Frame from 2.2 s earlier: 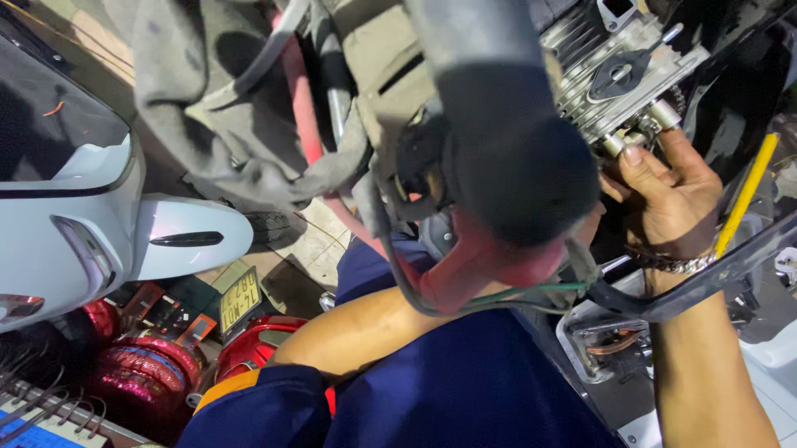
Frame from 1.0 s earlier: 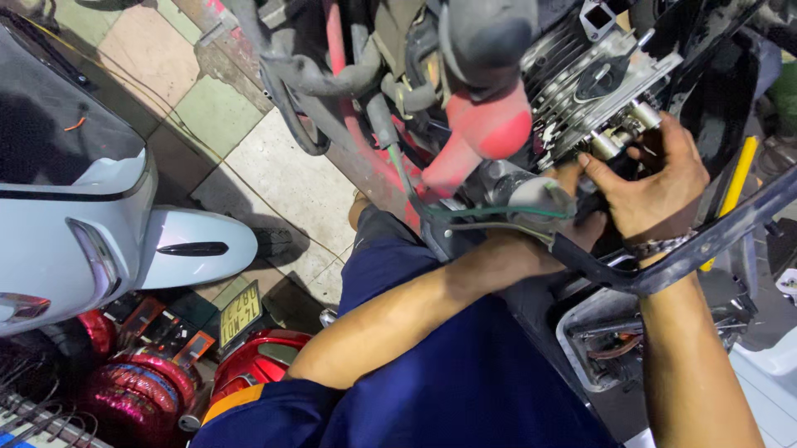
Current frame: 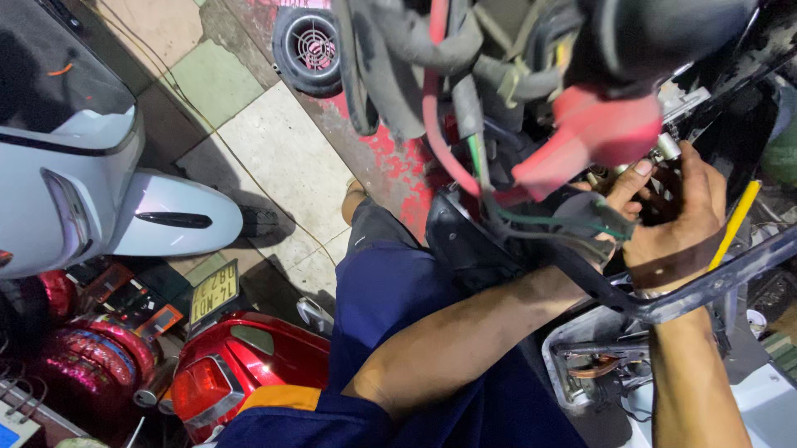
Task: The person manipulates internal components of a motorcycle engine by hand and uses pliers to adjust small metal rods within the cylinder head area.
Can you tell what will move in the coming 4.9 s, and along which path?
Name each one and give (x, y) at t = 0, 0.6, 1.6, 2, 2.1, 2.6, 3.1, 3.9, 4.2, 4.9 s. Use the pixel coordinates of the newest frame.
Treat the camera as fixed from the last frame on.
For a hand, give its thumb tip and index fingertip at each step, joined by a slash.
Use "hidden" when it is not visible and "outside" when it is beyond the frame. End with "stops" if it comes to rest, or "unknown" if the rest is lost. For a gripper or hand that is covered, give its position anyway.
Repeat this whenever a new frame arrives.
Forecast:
metal rocker arm holder: (648, 157) (658, 150) (625, 155) (638, 156) (640, 153) (638, 148) (634, 150) (627, 164) (625, 160) (635, 156)
left hand: (643, 174)/(647, 194) (648, 177)/(653, 191) (635, 167)/(638, 185) (635, 171)/(632, 184) (633, 173)/(633, 185) (625, 164)/(625, 175) (629, 160)/(619, 193) (624, 242)/(604, 211) (633, 197)/(627, 197) (636, 174)/(642, 192)
right hand: (634, 172)/(679, 149) (640, 191)/(677, 156) (671, 147)/(632, 166) (661, 157)/(626, 180) (655, 157)/(624, 185) (636, 203)/(635, 187) (622, 201)/(634, 184) (647, 163)/(616, 182) (646, 162)/(619, 186) (646, 172)/(621, 178)

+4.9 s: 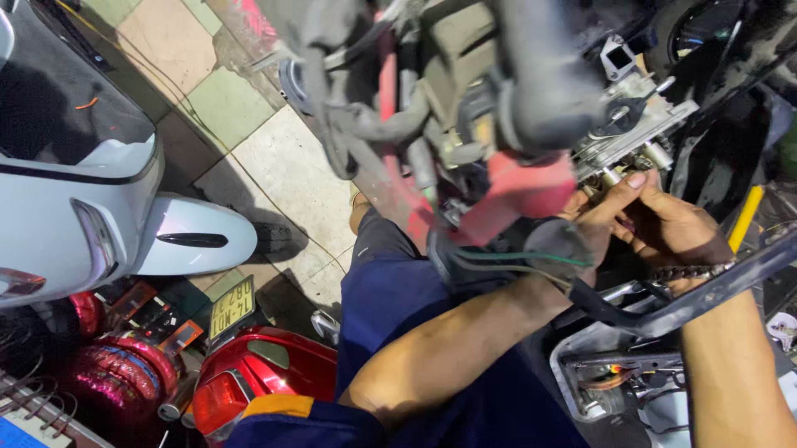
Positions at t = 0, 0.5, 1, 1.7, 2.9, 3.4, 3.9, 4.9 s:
metal rocker arm holder: (634, 165) (632, 166) (649, 196) (709, 335) (698, 365) (677, 361) (700, 362) hidden
left hand: (631, 187)/(639, 204) (622, 182)/(635, 195) (652, 213)/(659, 224) (658, 324)/(669, 303) (653, 361)/(664, 348) (621, 360)/(641, 343) (625, 327)/(638, 318) (612, 234)/(614, 222)
right hand: (646, 181)/(623, 187) (657, 152)/(620, 163) (677, 186)/(639, 200) (757, 353)/(720, 326) (734, 399)/(680, 339) (720, 387)/(665, 335) (730, 369)/(698, 337) (666, 173)/(680, 154)

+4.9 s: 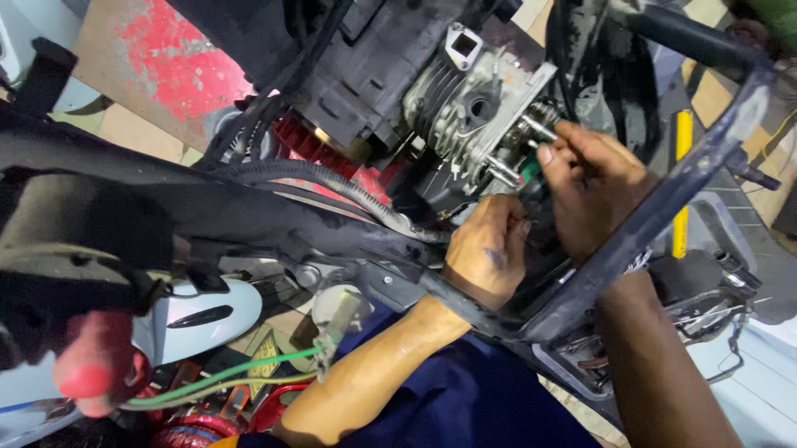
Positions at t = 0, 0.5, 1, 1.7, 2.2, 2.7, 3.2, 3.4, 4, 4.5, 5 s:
left hand: (523, 223)/(519, 211) (523, 222)/(515, 214) (529, 220)/(518, 211) (525, 222)/(517, 213) (522, 215)/(512, 206) (515, 214)/(508, 207) (510, 257)/(502, 243) (515, 262)/(506, 252) (513, 236)/(505, 216) (494, 192)/(510, 184) (496, 176)/(510, 173)
right hand: (544, 149)/(554, 125) (530, 127)/(535, 118) (536, 126)/(537, 113) (531, 122)/(537, 118) (547, 140)/(552, 134) (540, 206)/(540, 199) (499, 179)/(508, 180) (501, 181)/(506, 183) (505, 178)/(523, 190) (515, 184)/(524, 184) (512, 189)/(524, 194)

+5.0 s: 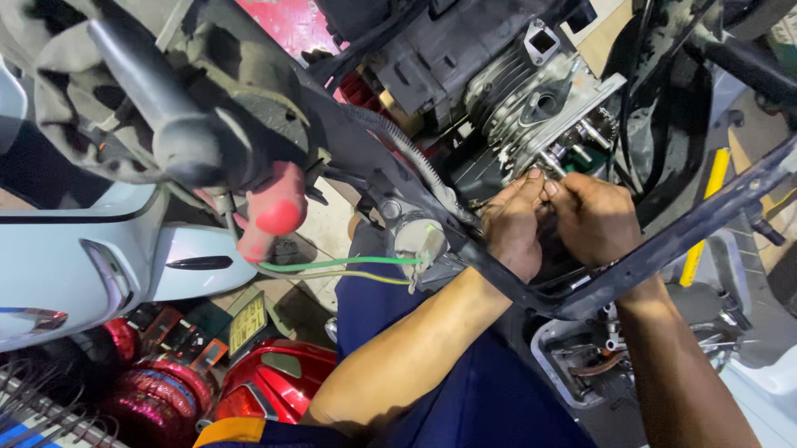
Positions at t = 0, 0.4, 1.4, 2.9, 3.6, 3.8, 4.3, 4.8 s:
left hand: (532, 175)/(544, 175) (540, 178)/(554, 175) (536, 177)/(548, 177) (518, 202)/(523, 193) (511, 197)/(517, 187) (515, 195)/(520, 185) (517, 194)/(526, 186) (562, 215)/(559, 207)
right hand: (549, 187)/(558, 194) (552, 189)/(556, 192) (550, 184)/(560, 196) (537, 175)/(531, 183) (568, 176)/(574, 175) (592, 151)/(604, 127) (595, 128)/(596, 118) (597, 133)/(603, 139)

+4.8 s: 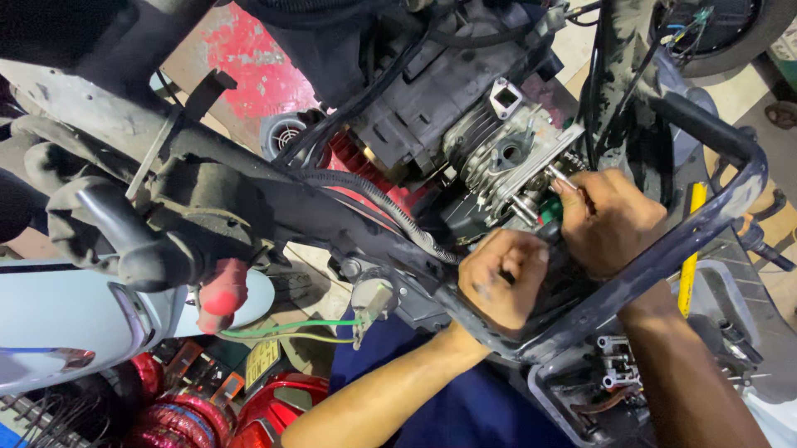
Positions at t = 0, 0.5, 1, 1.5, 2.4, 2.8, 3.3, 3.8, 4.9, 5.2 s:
left hand: (538, 258)/(535, 251) (525, 220)/(523, 209) (539, 206)/(536, 182) (562, 187)/(558, 172) (589, 248)/(580, 213) (553, 206)/(577, 195) (573, 199)/(594, 204) (572, 204)/(590, 207) (556, 193)/(600, 208) (558, 193)/(601, 217)
right hand: (564, 181)/(571, 186) (558, 181)/(555, 172) (567, 184)/(566, 176) (577, 189)/(582, 187) (574, 186)/(581, 184) (575, 177)/(577, 170) (552, 175)/(559, 171) (555, 172)/(560, 172) (624, 380)/(624, 363) (560, 372)/(570, 367)

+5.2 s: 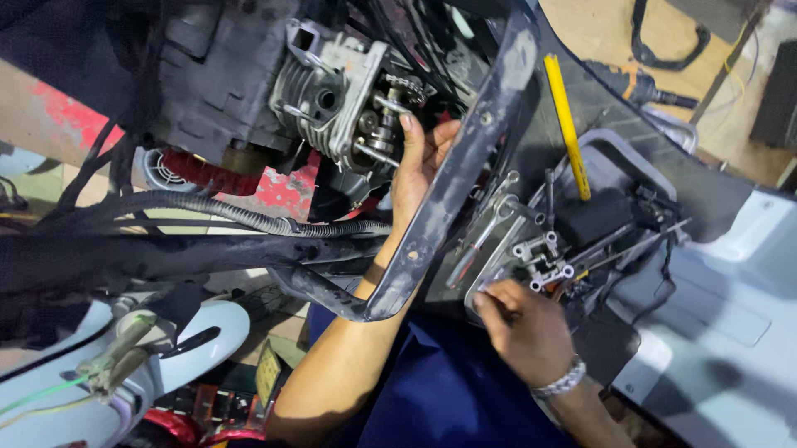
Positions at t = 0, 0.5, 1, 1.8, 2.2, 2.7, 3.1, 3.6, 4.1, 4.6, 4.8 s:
orange-handled needle-nose pliers: (560, 290) (559, 295) (632, 282) (434, 133) (429, 122) (427, 120) (427, 115) (414, 103) (446, 120) (417, 123) (421, 120)
left hand: (403, 121)/(462, 129) (401, 120)/(467, 129) (399, 120)/(474, 129) (422, 132)/(465, 147) (418, 127)/(453, 145) (422, 126)/(452, 136) (422, 124)/(454, 133) (420, 127)/(455, 127) (417, 131)/(456, 140) (430, 132)/(455, 131) (424, 129)/(453, 129)
right hand: (482, 296)/(492, 288) (542, 305)/(562, 304) (629, 319)/(592, 270) (470, 139)/(455, 145) (486, 137)/(459, 134) (462, 124)/(469, 151) (466, 117)/(459, 135) (472, 142)/(440, 117) (500, 136)/(500, 164) (448, 148)/(464, 161) (459, 129)/(466, 144)

